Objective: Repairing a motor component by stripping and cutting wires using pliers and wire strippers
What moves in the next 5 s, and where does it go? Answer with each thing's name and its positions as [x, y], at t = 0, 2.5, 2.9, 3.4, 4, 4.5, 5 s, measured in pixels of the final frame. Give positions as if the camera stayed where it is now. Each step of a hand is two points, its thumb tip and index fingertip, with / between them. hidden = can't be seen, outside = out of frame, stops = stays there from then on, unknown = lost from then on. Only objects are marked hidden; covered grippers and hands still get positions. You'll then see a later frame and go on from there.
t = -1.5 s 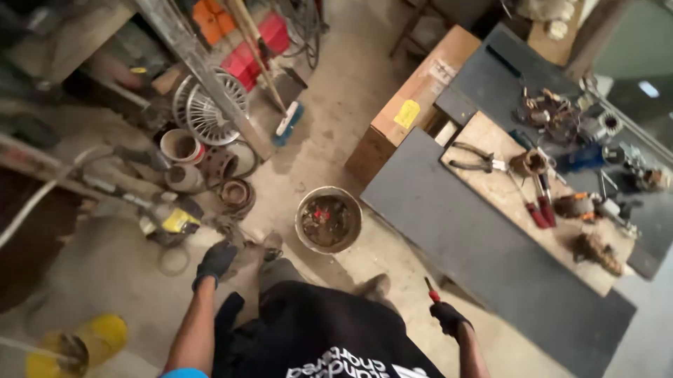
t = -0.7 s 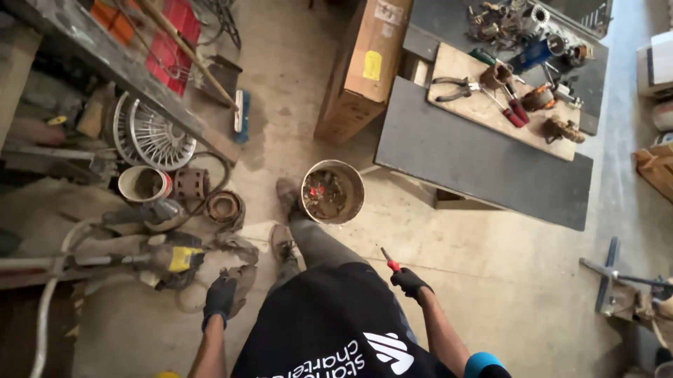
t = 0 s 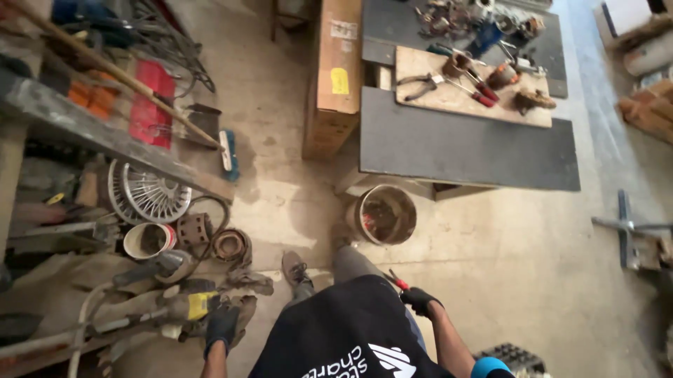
red-handled pliers: [400, 282] [500, 203] [562, 138] [559, 140] [558, 141] stops
brown disc-shaped fan stator: [534, 101] [534, 101] [534, 101] [534, 101] [536, 99] [531, 105] [532, 126]
right hand: [404, 297]/[406, 298] [488, 204]/[489, 212] [551, 140]/[557, 148] [546, 143]/[559, 150] [544, 145]/[555, 153] stops

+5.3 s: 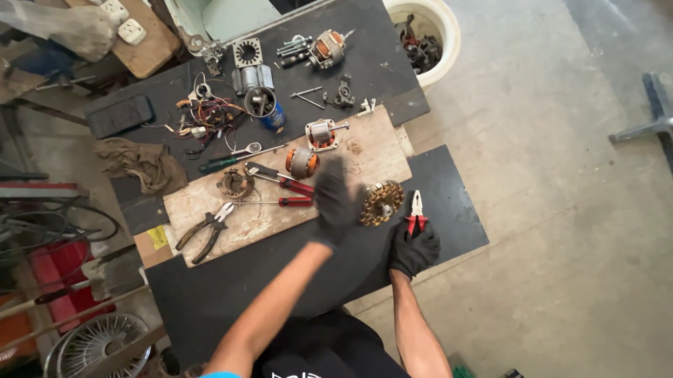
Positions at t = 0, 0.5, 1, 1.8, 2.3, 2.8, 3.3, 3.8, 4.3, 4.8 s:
red-handled pliers: [416, 215] [416, 218] [425, 214] [360, 293] [310, 286] [289, 267] stops
small stator with orange windings: [302, 163] [307, 206] [249, 296] [238, 295] [204, 306] [195, 311] [208, 301] [213, 309] [231, 311] [216, 310]
left hand: [380, 183]/[362, 162] [309, 195]/[298, 192] [252, 286]/[243, 282] [254, 309]/[235, 269] [213, 318]/[196, 294] [196, 327]/[177, 304] [189, 309]/[190, 314] [213, 329]/[210, 320] [229, 323]/[230, 323] [202, 328]/[204, 323]
right hand: [404, 223]/[427, 223] [405, 225]/[428, 225] [408, 225]/[428, 226] [337, 307]/[339, 309] [296, 320]/[299, 297] [278, 286]/[290, 272] [228, 297]/[235, 287] [211, 311]/[220, 297] [232, 322]/[237, 308] [223, 310]/[232, 300]

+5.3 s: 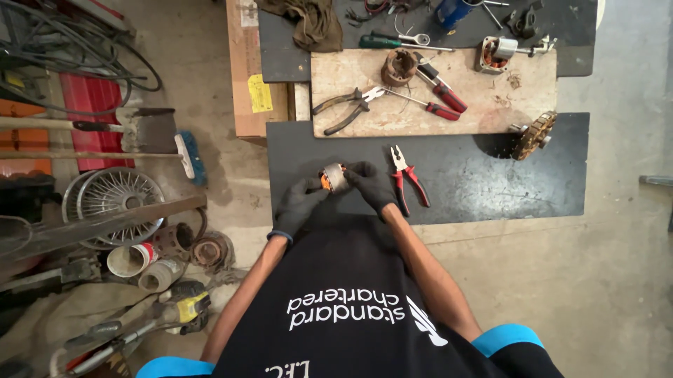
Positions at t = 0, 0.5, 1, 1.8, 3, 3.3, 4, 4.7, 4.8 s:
small stator with orange windings: [334, 177] [328, 165] [334, 182] [349, 180] [352, 168] [352, 168] [352, 168] [340, 176] [336, 184]
black-handled pliers: [352, 104] [352, 104] [352, 104] [352, 104] [353, 102] [349, 90] [402, 204] [388, 219] [389, 222]
left hand: [329, 190]/[322, 182] [321, 176]/[315, 173] [326, 182]/[321, 182] [350, 203]/[350, 195] [355, 131]/[353, 109] [349, 108]/[353, 100] [379, 207]/[379, 179] [347, 186]/[346, 152] [342, 195]/[342, 163]
right hand: [342, 171]/[347, 170] [336, 147]/[338, 162] [344, 190]/[349, 184] [357, 190]/[364, 182] [385, 176]/[388, 172] [393, 177]/[391, 171] [385, 204]/[377, 228] [371, 234]/[386, 233] [370, 237]/[382, 234]

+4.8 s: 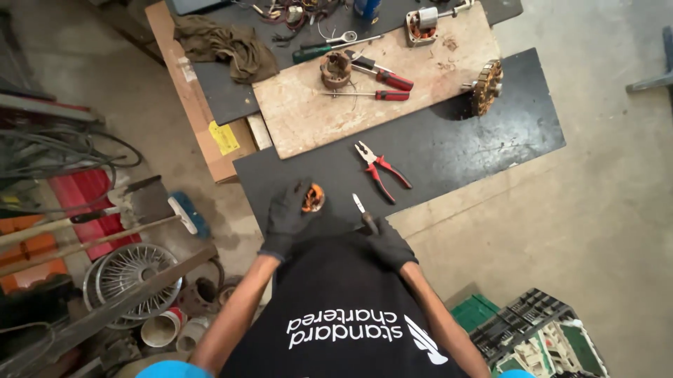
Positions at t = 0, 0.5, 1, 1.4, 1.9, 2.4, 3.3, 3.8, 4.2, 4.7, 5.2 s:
small stator with orange windings: [311, 197] [308, 197] [306, 199] [312, 199] [314, 200] [317, 200] [300, 202] [300, 194] [293, 183] [290, 161] [296, 181]
black-handled pliers: [366, 217] [349, 218] [347, 223] [347, 219] [346, 215] [349, 215] [335, 207] [332, 202] stops
left hand: [321, 205]/[310, 177] [315, 202]/[304, 209] [296, 184]/[287, 182] [319, 212]/[307, 179] [327, 212]/[305, 181] [331, 212]/[307, 186] [322, 209]/[299, 189] [319, 197]/[300, 175] [308, 179]/[295, 178] [284, 150]/[288, 167] [281, 160]/[286, 176]
right hand: [351, 238]/[365, 230] [344, 239]/[356, 234] [353, 243]/[355, 234] [348, 230]/[350, 217] [351, 232]/[352, 219] [351, 222]/[363, 204] [339, 214]/[337, 201] [341, 212]/[333, 195] [335, 213]/[328, 192] [336, 215]/[340, 202] [336, 215]/[337, 196]

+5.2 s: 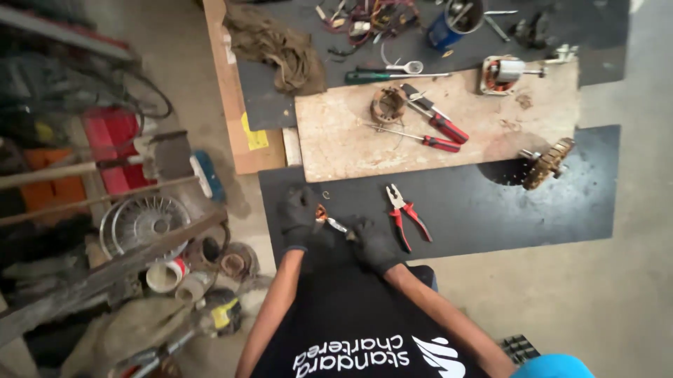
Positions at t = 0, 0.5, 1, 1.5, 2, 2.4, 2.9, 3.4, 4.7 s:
right hand: [349, 243]/[354, 223] [355, 243]/[359, 226] [345, 239]/[349, 222] [342, 238]/[353, 229] [336, 235]/[349, 226] [342, 234]/[354, 227] [343, 242]/[352, 221] [341, 242]/[350, 220] [344, 252]/[353, 234]

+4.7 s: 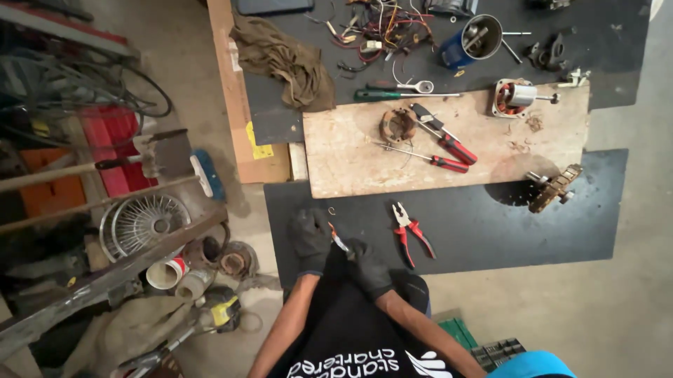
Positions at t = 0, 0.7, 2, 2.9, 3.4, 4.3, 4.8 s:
small stator with orange windings: [325, 227] [334, 236] [326, 231] [333, 241] [332, 241] [328, 234] [330, 239]
left hand: [314, 211]/[317, 228] [324, 212]/[323, 229] [314, 213]/[317, 230] [327, 219]/[323, 232] [325, 217]/[322, 231] stops

